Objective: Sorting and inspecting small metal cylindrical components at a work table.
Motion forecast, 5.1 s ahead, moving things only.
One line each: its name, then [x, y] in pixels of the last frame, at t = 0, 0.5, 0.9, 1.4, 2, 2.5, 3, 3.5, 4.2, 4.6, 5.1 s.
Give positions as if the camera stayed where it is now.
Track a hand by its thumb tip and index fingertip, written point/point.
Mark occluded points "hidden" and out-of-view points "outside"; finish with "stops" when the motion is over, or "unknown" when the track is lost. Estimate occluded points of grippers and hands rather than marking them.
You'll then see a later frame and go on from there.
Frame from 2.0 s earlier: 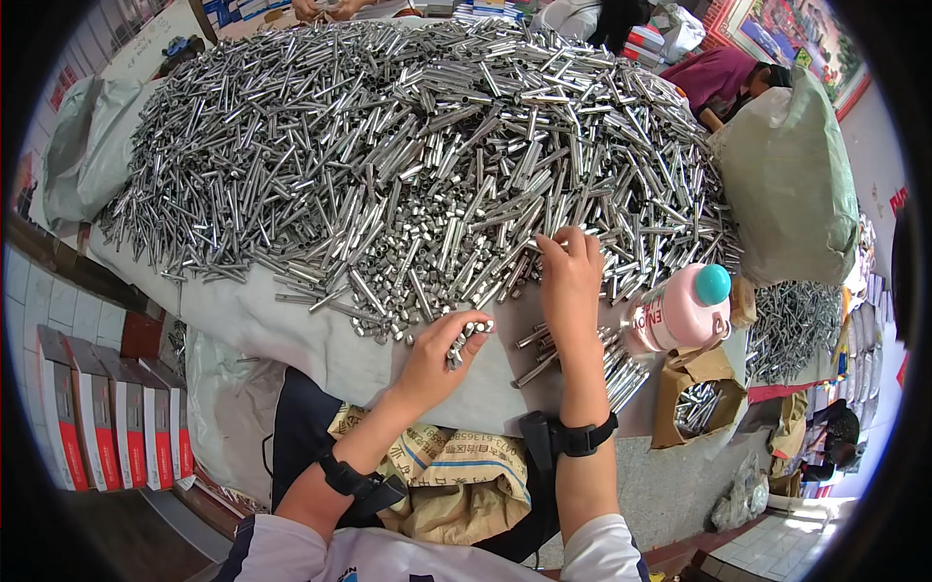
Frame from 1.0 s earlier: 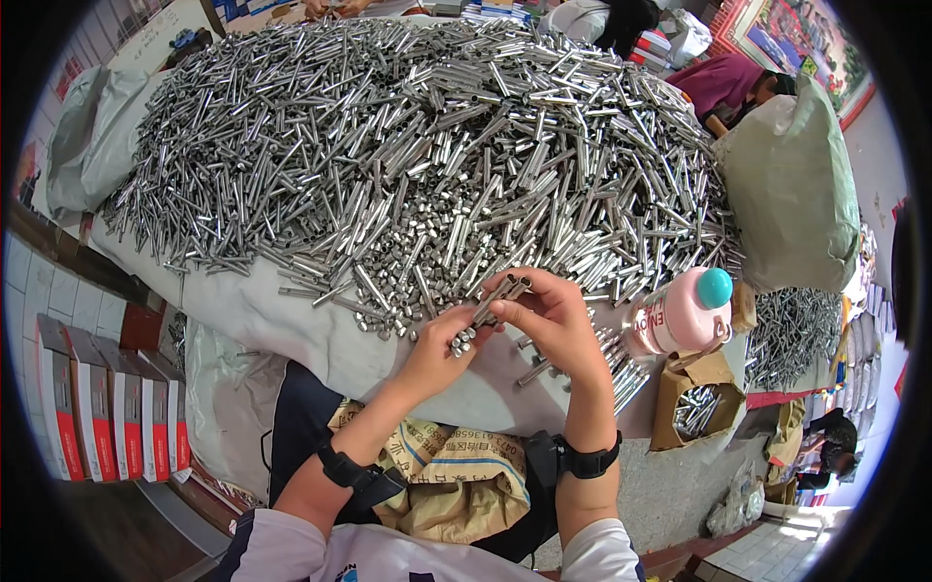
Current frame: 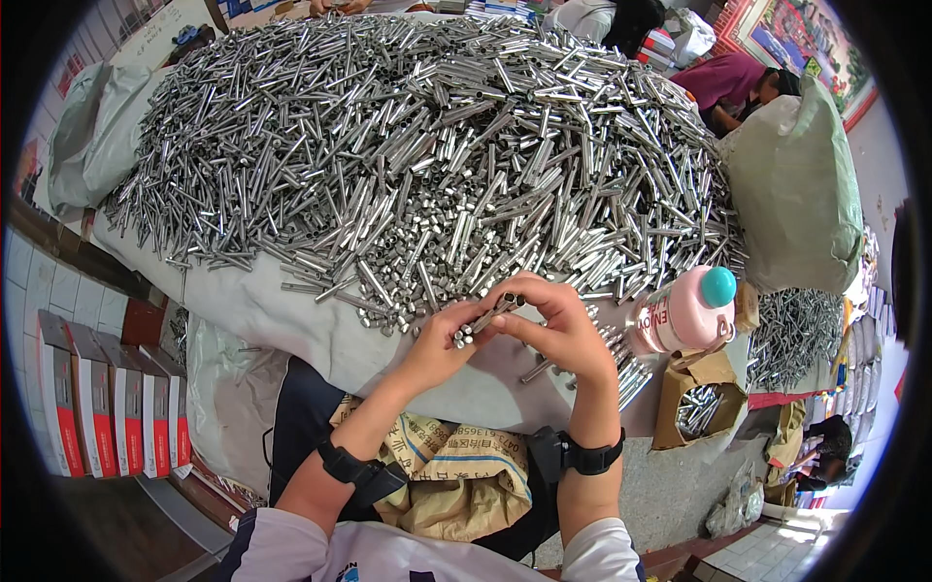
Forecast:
left hand: [486, 338]/[493, 308] [489, 338]/[497, 292] [483, 340]/[489, 298] [479, 342]/[491, 309] [484, 339]/[493, 311] [479, 343]/[490, 308] [470, 345]/[482, 278] stops
right hand: [492, 327]/[488, 309] [499, 330]/[490, 310] [491, 332]/[486, 311] [500, 336]/[490, 308] [505, 329]/[489, 303] [501, 339]/[485, 313] [482, 349]/[484, 333] [493, 339]/[487, 331] [485, 343]/[487, 329] stops

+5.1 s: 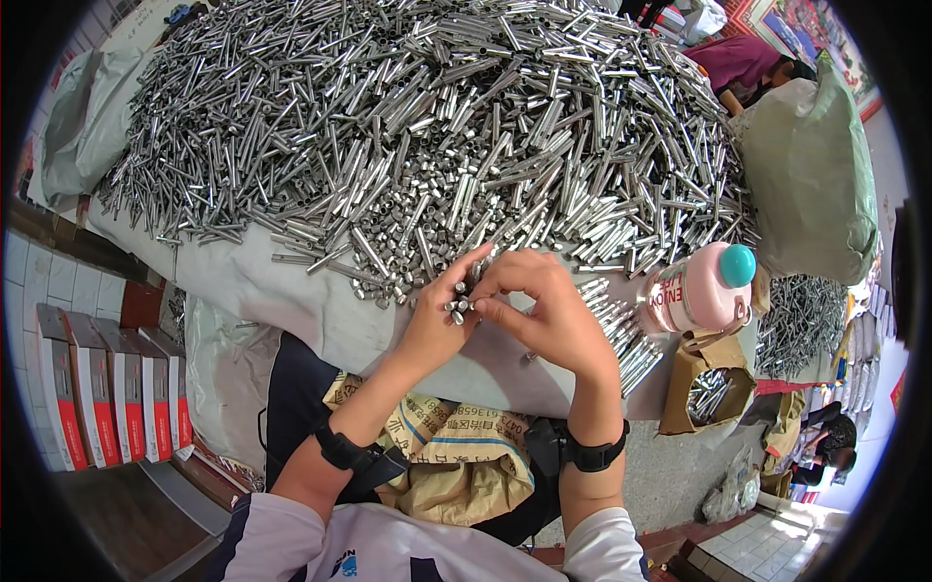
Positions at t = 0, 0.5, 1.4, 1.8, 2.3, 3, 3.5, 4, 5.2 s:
bundle of metal tubes: [462, 301] [464, 300] [465, 305] [454, 285] [483, 287] [522, 290] [497, 295] [481, 298] [466, 305]
metal tube: hidden hidden [460, 298] [351, 216] [364, 145] hidden hidden hidden hidden
metal tube: hidden hidden hidden hidden hidden hidden [437, 94] [500, 283] hidden
left hand: [483, 295]/[484, 245] [480, 301]/[488, 247] [489, 308]/[492, 256] [497, 307]/[503, 277] [509, 313]/[516, 283] [509, 286]/[535, 272] [498, 304]/[500, 265] [494, 300]/[495, 264] [486, 314]/[489, 265]
right hand: [485, 311]/[485, 301] [487, 311]/[478, 294] [456, 313]/[464, 289] [351, 244]/[347, 209] [358, 164]/[362, 146] [365, 157]/[371, 146] [431, 116]/[438, 93] [506, 286]/[508, 269] [471, 331]/[473, 317]

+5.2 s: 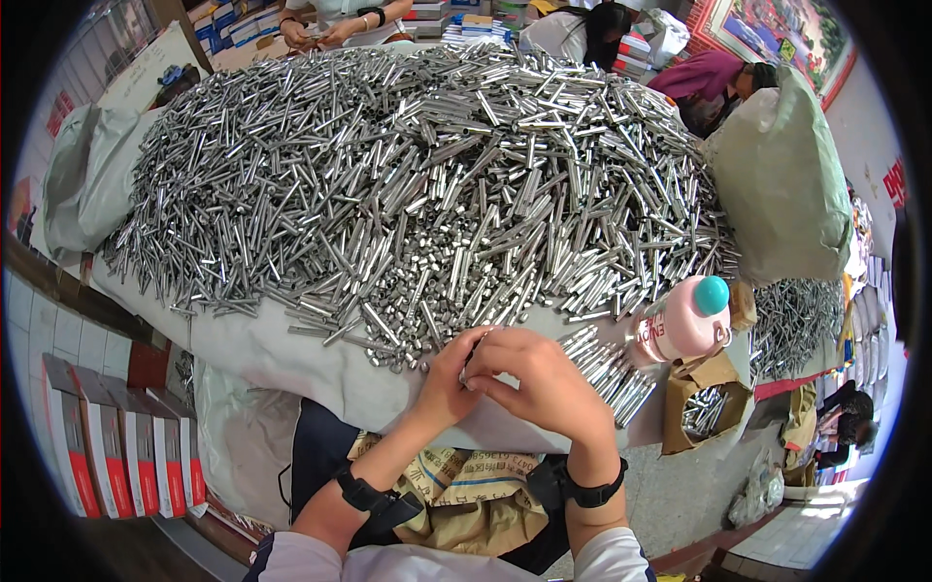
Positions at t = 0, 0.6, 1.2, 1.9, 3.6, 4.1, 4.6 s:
left hand: [488, 369]/[488, 326] [486, 367]/[489, 330] [495, 354]/[495, 322] [495, 351]/[493, 324] [490, 371]/[492, 327] [499, 351]/[495, 324] [492, 347]/[485, 321]
right hand: [477, 386]/[478, 375] [484, 365]/[478, 352] [538, 306]/[534, 293] [532, 320]/[519, 313] [490, 366]/[480, 353] [562, 431]/[553, 386] [591, 525]/[607, 503]

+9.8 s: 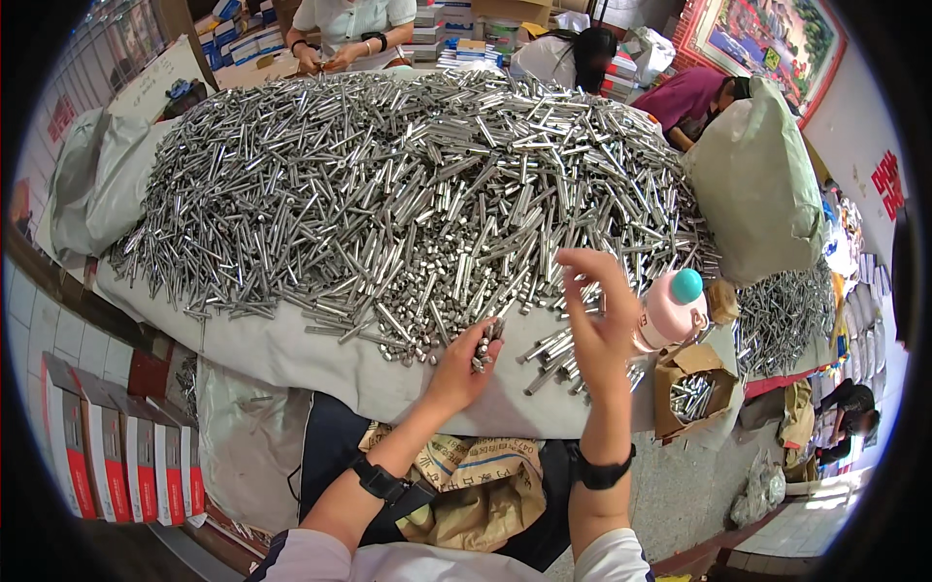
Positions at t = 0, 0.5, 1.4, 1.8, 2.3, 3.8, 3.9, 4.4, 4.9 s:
few metal tubes: hidden [516, 292] [514, 307] [514, 317] [504, 339] hidden hidden hidden hidden
right hand: [569, 291]/[571, 261] [529, 295]/[518, 281] [512, 317]/[521, 290] [514, 328]/[508, 285] [508, 352]/[502, 319] [486, 367]/[484, 338] [485, 367]/[483, 339] [485, 369]/[475, 341] [491, 360]/[481, 328]

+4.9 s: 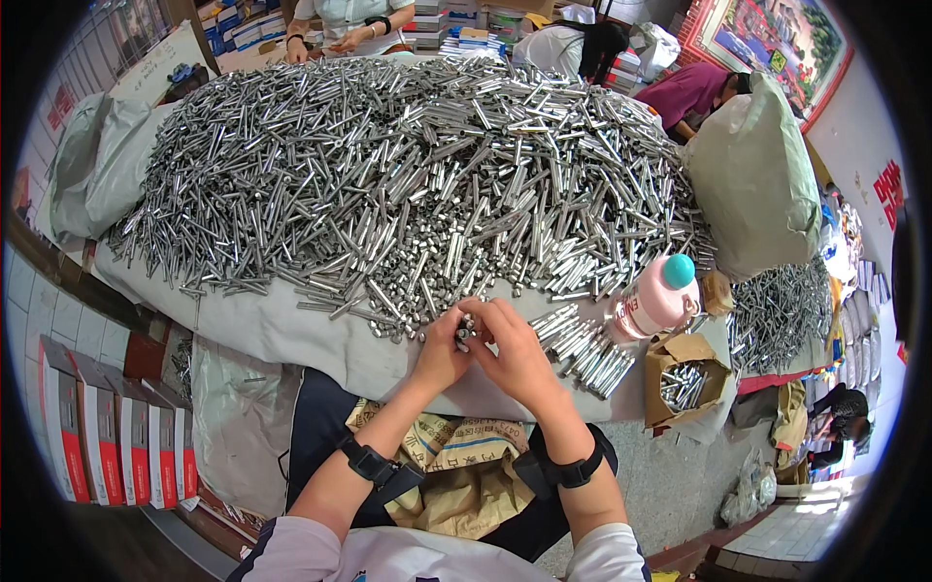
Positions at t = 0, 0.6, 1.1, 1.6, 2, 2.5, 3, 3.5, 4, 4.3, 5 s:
small metal cap: hidden hidden [496, 290] [478, 343] hidden hidden hidden hidden hidden hidden hidden
left hand: [472, 337]/[474, 300] [482, 332]/[480, 318] [488, 338]/[481, 323] [487, 339]/[479, 317] [475, 336]/[472, 309] [482, 338]/[476, 315] [482, 345]/[482, 319] [489, 354]/[493, 322] [488, 355]/[488, 316] [497, 351]/[488, 338] [497, 348]/[494, 332]
right hand: [475, 339]/[466, 306] [507, 305]/[499, 283] [504, 301]/[504, 287] [495, 365]/[483, 350] [477, 362]/[469, 352] [469, 342]/[457, 313] [478, 352]/[473, 322] [472, 349]/[464, 328] [485, 344]/[479, 315] [529, 297]/[531, 278] [521, 294]/[517, 277]

